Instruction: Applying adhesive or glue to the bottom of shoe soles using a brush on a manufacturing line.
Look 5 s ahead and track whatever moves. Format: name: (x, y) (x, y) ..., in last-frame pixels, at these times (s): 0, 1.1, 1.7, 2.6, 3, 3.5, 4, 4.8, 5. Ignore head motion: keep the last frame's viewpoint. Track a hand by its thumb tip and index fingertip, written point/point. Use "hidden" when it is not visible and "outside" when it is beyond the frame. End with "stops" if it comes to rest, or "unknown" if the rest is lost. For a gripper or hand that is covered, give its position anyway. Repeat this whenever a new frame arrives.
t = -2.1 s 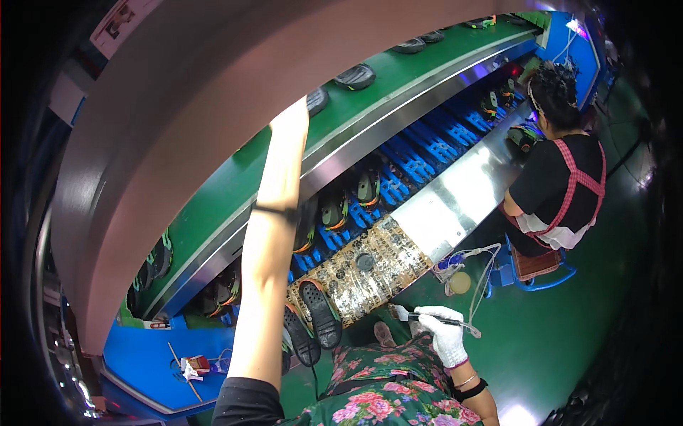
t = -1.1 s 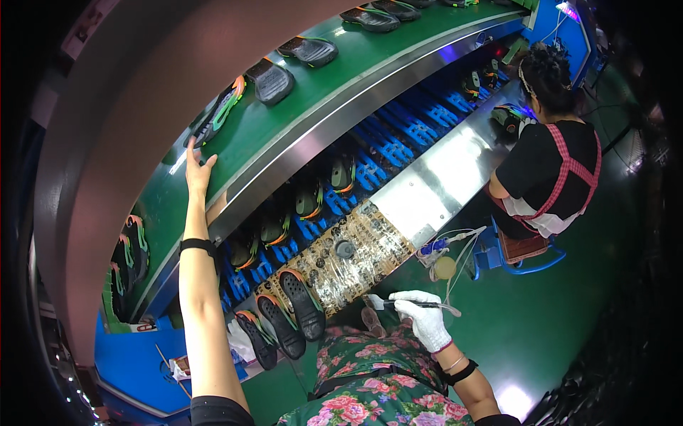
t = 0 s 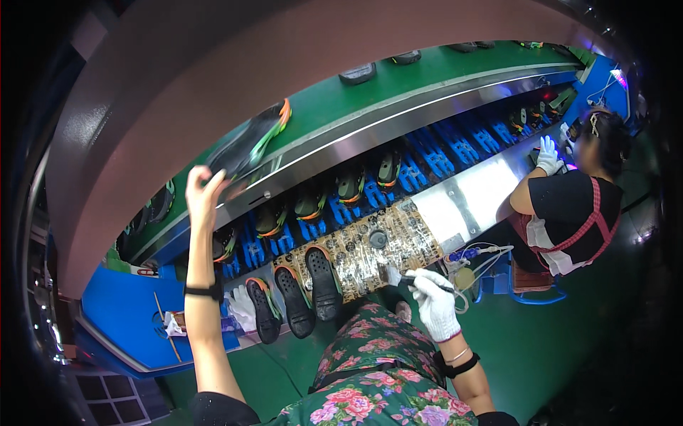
glue brush with feed tube: (414, 281) (338, 282) (311, 270) (310, 290) (318, 288) (317, 306) (324, 308) (327, 326) (331, 318)
black sole with orange and green trim: (248, 144) (337, 302) (344, 287) (330, 288) (324, 289) (309, 283) (297, 282) (285, 273) (280, 272)
left hand: (220, 175)/(209, 171) (290, 293)/(347, 284) (293, 291)/(345, 266) (289, 294)/(321, 275) (282, 294)/(313, 271) (264, 285)/(334, 273) (254, 287)/(316, 266) (238, 283)/(301, 257) (232, 285)/(292, 256)
right hand: (420, 281)/(416, 273) (351, 289)/(344, 274) (331, 293)/(311, 278) (332, 322)/(312, 298) (334, 306)/(328, 293) (333, 329)/(314, 319) (343, 330)/(329, 320) (341, 340)/(331, 333) (346, 332)/(341, 325)

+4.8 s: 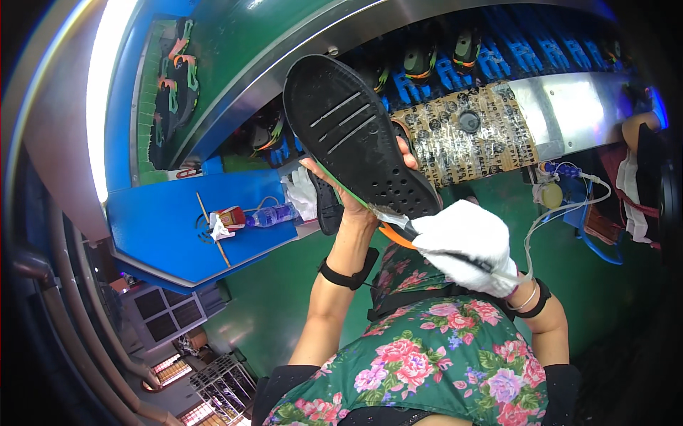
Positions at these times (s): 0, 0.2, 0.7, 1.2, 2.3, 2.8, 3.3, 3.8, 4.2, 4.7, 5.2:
glue brush with feed tube: (415, 231) (422, 220) (419, 232) (420, 235) (424, 233) (417, 263) (459, 199) (476, 205) (468, 167) (450, 162) (426, 204)
black sole with orange and green trim: (361, 151) (354, 149) (351, 145) (348, 143) (407, 150) (429, 170) (411, 179) (433, 166) (439, 177) (437, 180) (410, 161)
left hand: (294, 167)/(384, 129) (285, 170)/(373, 126) (284, 166)/(385, 135) (284, 162)/(380, 115) (318, 129)/(427, 117) (383, 127)/(446, 147) (385, 169)/(418, 165) (362, 168)/(427, 158) (398, 185)/(454, 168) (399, 188)/(452, 179) (374, 175)/(435, 160)
right hand: (429, 251)/(422, 242) (439, 241)/(436, 233) (435, 250)/(433, 243) (436, 251)/(434, 243) (440, 255)/(431, 244) (437, 281)/(423, 276) (461, 211)/(461, 194) (479, 225)/(481, 210) (476, 203)/(475, 189) (459, 208)/(451, 192) (441, 224)/(438, 212)

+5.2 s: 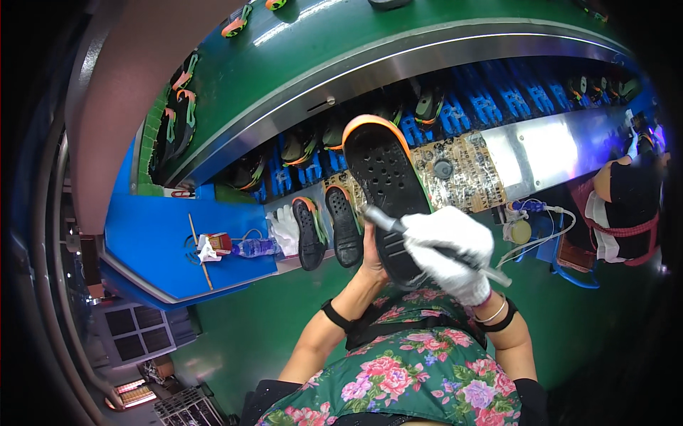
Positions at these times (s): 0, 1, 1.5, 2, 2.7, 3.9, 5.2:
glue brush with feed tube: (403, 229) (405, 237) (403, 268) (402, 254) (408, 184) (457, 223) (433, 191)
black sole with orange and green trim: (391, 200) (351, 176) (362, 171) (397, 172) (385, 199) hidden (208, 96)
black sole with orange and green trim: outside outside outside outside outside hidden (411, 214)
left hand: (359, 210)/(413, 200) (327, 189)/(386, 157) (326, 187)/(390, 154) (341, 186)/(400, 174) (352, 206)/(394, 197) (365, 45)/(354, 33) (360, 199)/(426, 195)
right hand: (416, 247)/(413, 235) (411, 264)/(408, 253) (415, 273)/(413, 265) (414, 277)/(407, 270) (416, 203)/(410, 193) (470, 227)/(467, 216) (445, 209)/(445, 194)

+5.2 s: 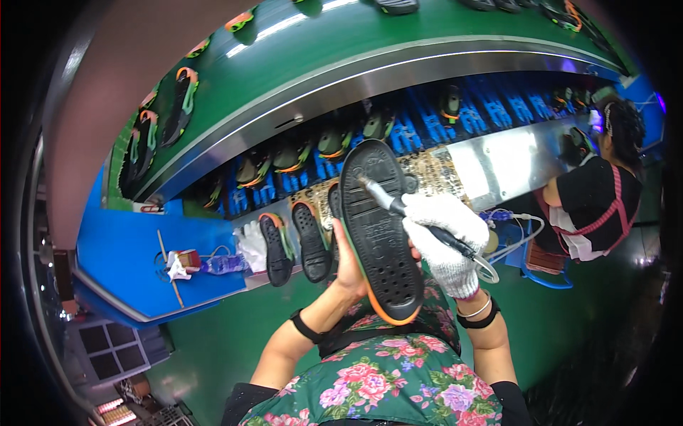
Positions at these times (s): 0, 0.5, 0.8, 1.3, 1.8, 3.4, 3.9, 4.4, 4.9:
glue brush with feed tube: (401, 209) (393, 205) (378, 209) (362, 230) (371, 231) (380, 267) (380, 269) (387, 274) (381, 283)
black sole with orange and green trim: (380, 232) (379, 238) (370, 224) (368, 210) (351, 205) (331, 186) (331, 186) (344, 185) (363, 181)
left hand: (328, 218)/(393, 213) (328, 232)/(386, 215) (323, 222)/(374, 197) (309, 225)/(373, 211) (306, 208)/(374, 199) (274, 201)/(358, 196) (264, 208)/(351, 184) (296, 199)/(366, 200) (312, 198)/(369, 199)
right hand: (413, 226)/(413, 211) (400, 231)/(397, 218) (388, 238)/(387, 221) (379, 259)/(370, 238) (383, 260)/(372, 249) (391, 279)/(389, 271) (392, 285)/(390, 279) (396, 287)/(396, 280) (391, 307)/(385, 299)

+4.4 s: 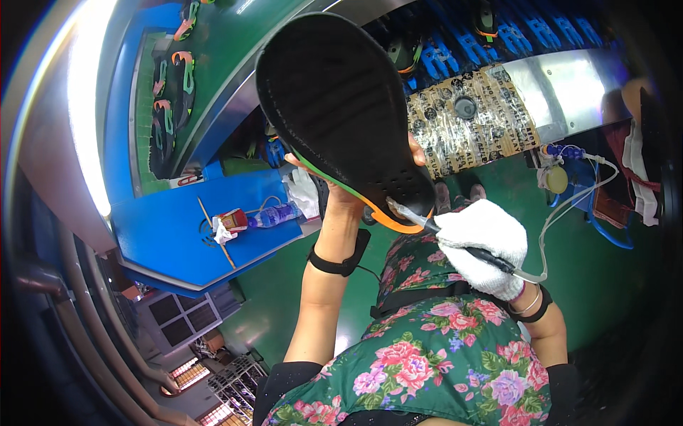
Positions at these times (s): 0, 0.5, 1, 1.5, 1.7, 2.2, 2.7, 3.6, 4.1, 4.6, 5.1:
glue brush with feed tube: (434, 227) (426, 239) (437, 230) (430, 237) (435, 232) (443, 216) (428, 229) (468, 152) (464, 181) (448, 146) (433, 150)
black sole with orange and green trim: (347, 122) (356, 115) (363, 114) (365, 113) (365, 111) (363, 117) (414, 131) (418, 156) (427, 159) stops
left hand: (307, 146)/(400, 134) (324, 143)/(403, 133) (300, 138)/(407, 121) (293, 139)/(409, 125) (306, 132)/(412, 128) (301, 133)/(402, 117) (338, 114)/(427, 108) (400, 149)/(432, 141) (361, 172)/(421, 155) (384, 169)/(452, 147) (389, 173)/(446, 157)
right hand: (446, 243)/(445, 236) (438, 267)/(428, 262) (449, 255)/(442, 245) (443, 265)/(433, 259) (448, 260)/(439, 256) (459, 233)/(461, 221) (444, 252)/(430, 250) (478, 165)/(473, 146) (473, 201)/(470, 185) (465, 190)/(453, 171) (450, 196)/(439, 179)

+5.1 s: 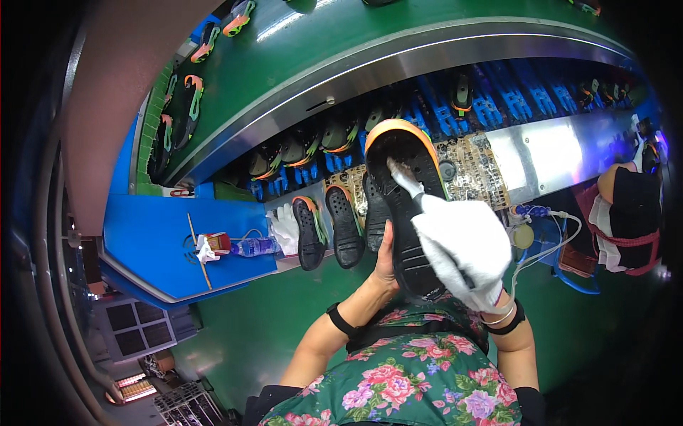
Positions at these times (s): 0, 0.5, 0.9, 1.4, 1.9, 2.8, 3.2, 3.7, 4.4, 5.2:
glue brush with feed tube: (422, 202) (403, 235) (415, 225) (398, 264) (409, 249) (413, 272) (451, 166) (448, 253) (454, 232) (451, 225)
black sole with orange and green trim: (411, 208) (386, 191) (371, 188) (356, 178) (378, 172) (413, 178) (415, 212) (350, 186) (248, 173) hidden
left hand: (375, 221)/(426, 211) (355, 202)/(416, 186) (338, 191)/(413, 169) (330, 183)/(399, 161) (328, 192)/(404, 163) (362, 187)/(412, 187) (381, 209)/(427, 208) (313, 197)/(377, 182) (204, 218)/(261, 164) (384, 28)/(355, 6)
right hand: (431, 240)/(425, 225) (419, 258)/(410, 240) (424, 252)/(421, 239) (410, 283)/(398, 275) (423, 273)/(416, 263) (427, 277)/(423, 264) (457, 191)/(448, 176) (467, 249)/(455, 237) (467, 229)/(468, 225) (464, 226)/(460, 216)

